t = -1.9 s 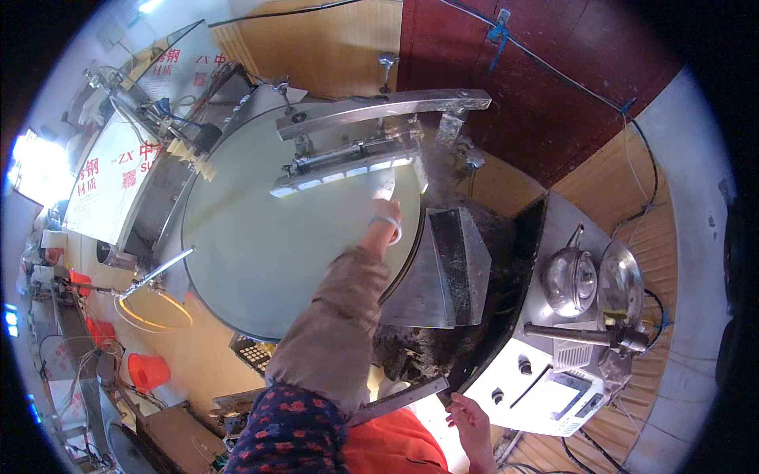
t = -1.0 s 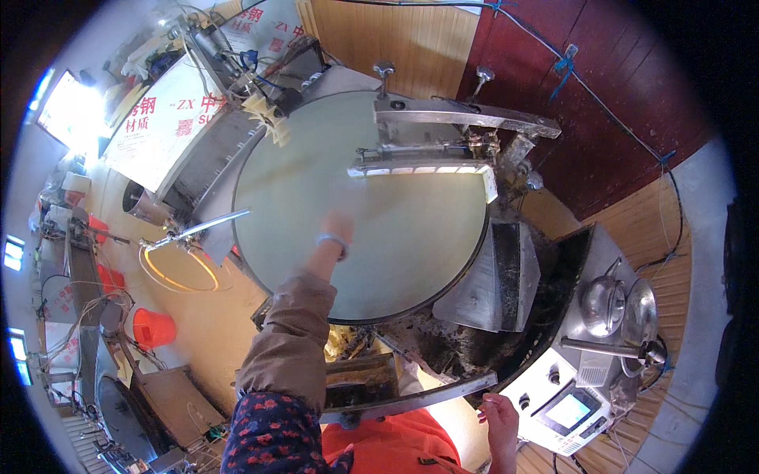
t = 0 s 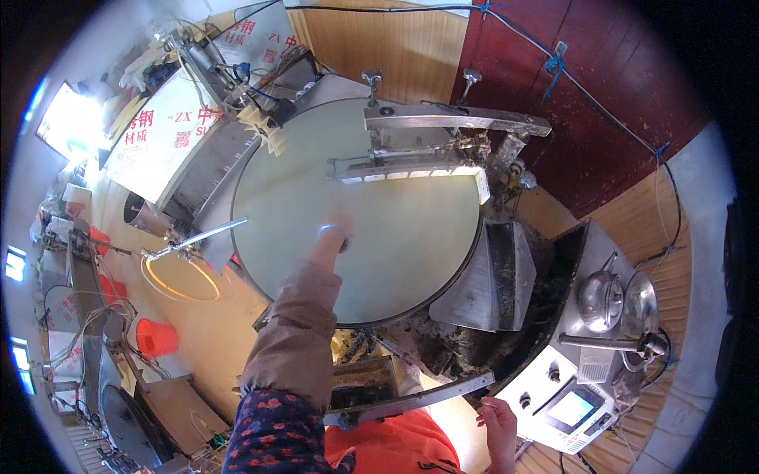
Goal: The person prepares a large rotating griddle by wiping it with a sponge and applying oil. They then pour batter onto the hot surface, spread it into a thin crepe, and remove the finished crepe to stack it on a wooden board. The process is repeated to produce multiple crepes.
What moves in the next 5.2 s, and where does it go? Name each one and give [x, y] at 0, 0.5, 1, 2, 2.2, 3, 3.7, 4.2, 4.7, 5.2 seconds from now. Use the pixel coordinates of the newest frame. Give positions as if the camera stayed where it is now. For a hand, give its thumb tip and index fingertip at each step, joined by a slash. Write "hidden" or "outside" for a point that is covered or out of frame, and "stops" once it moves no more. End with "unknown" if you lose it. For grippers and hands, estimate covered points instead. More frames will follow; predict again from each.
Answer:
metal scraper with red handle: [346, 206] [343, 249] [320, 312] [335, 326] [315, 328] [304, 305] [265, 309] [326, 305] [303, 306] [294, 311]
left hand: [343, 224]/[341, 223] [335, 269]/[335, 270] [308, 335]/[306, 326] [317, 332]/[310, 346] [295, 337]/[290, 350] [297, 334]/[287, 328] [257, 332]/[257, 325] [297, 325]/[294, 318] [269, 321]/[272, 317] [273, 328]/[275, 320]
right hand: [486, 408]/[484, 402] [495, 406]/[492, 400] [498, 409]/[494, 402] [499, 415]/[496, 408] [499, 416]/[496, 409] [495, 418]/[493, 411] [490, 422]/[487, 415] [496, 424]/[493, 417] [483, 424]/[481, 418] [480, 422]/[477, 416]

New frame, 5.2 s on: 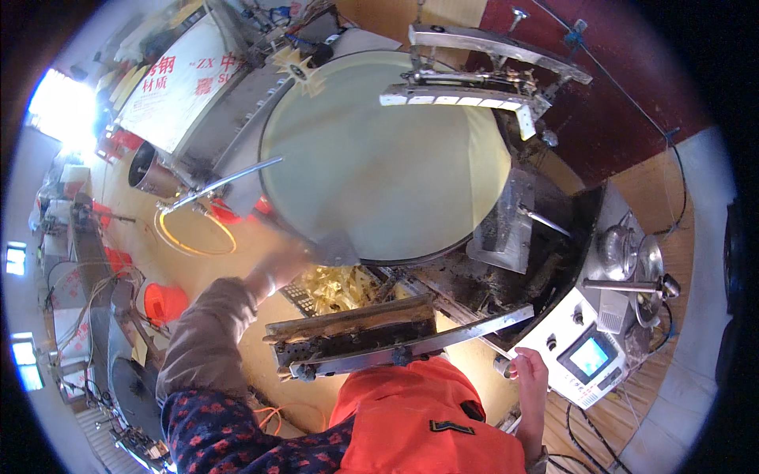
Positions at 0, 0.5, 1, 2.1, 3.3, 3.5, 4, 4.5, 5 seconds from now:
metal scraper with red handle: [328, 250] [323, 244] [426, 280] [521, 269] [624, 316] stops
large thin yellow crepe: [382, 159] [382, 159] [382, 159] [382, 159] [380, 147] [362, 140] [311, 113] [330, 136] [330, 136]
left hand: [307, 269]/[308, 260] [295, 258]/[310, 281] [396, 298]/[410, 320] [467, 368]/[469, 356] [359, 251]/[358, 238] [354, 220]/[352, 209] [357, 176]/[360, 164] [310, 277]/[308, 256] [427, 405]/[426, 388]
right hand: [520, 357]/[516, 352] [517, 358]/[513, 352] [509, 380]/[504, 373] [518, 285]/[517, 304] [615, 351]/[620, 342] [598, 370]/[602, 363] [565, 400]/[569, 395] [559, 393]/[561, 388] [559, 391]/[567, 384]

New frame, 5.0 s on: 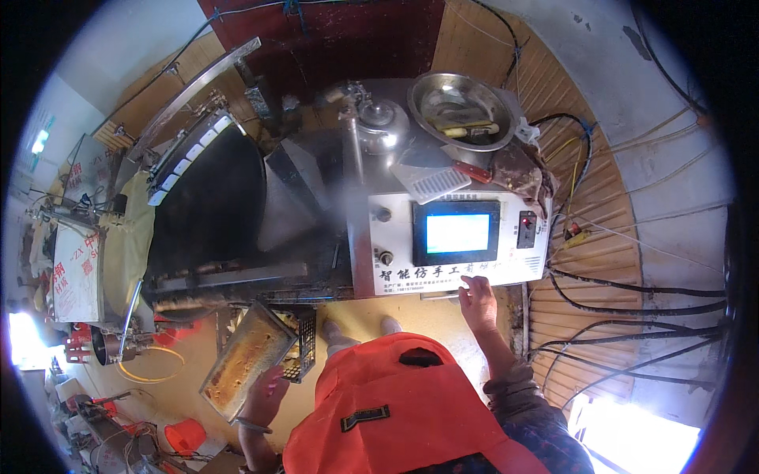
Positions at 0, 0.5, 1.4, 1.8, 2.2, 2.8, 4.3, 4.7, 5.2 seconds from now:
left hand: [285, 385]/[280, 371] [312, 416]/[304, 412] unknown
right hand: [462, 290]/[464, 277] [460, 271]/[471, 244] [461, 267]/[476, 242] [458, 269]/[473, 243] [454, 265]/[469, 239] [454, 263]/[469, 236] [390, 257]/[379, 268] [385, 250]/[380, 259] [383, 252]/[376, 260]

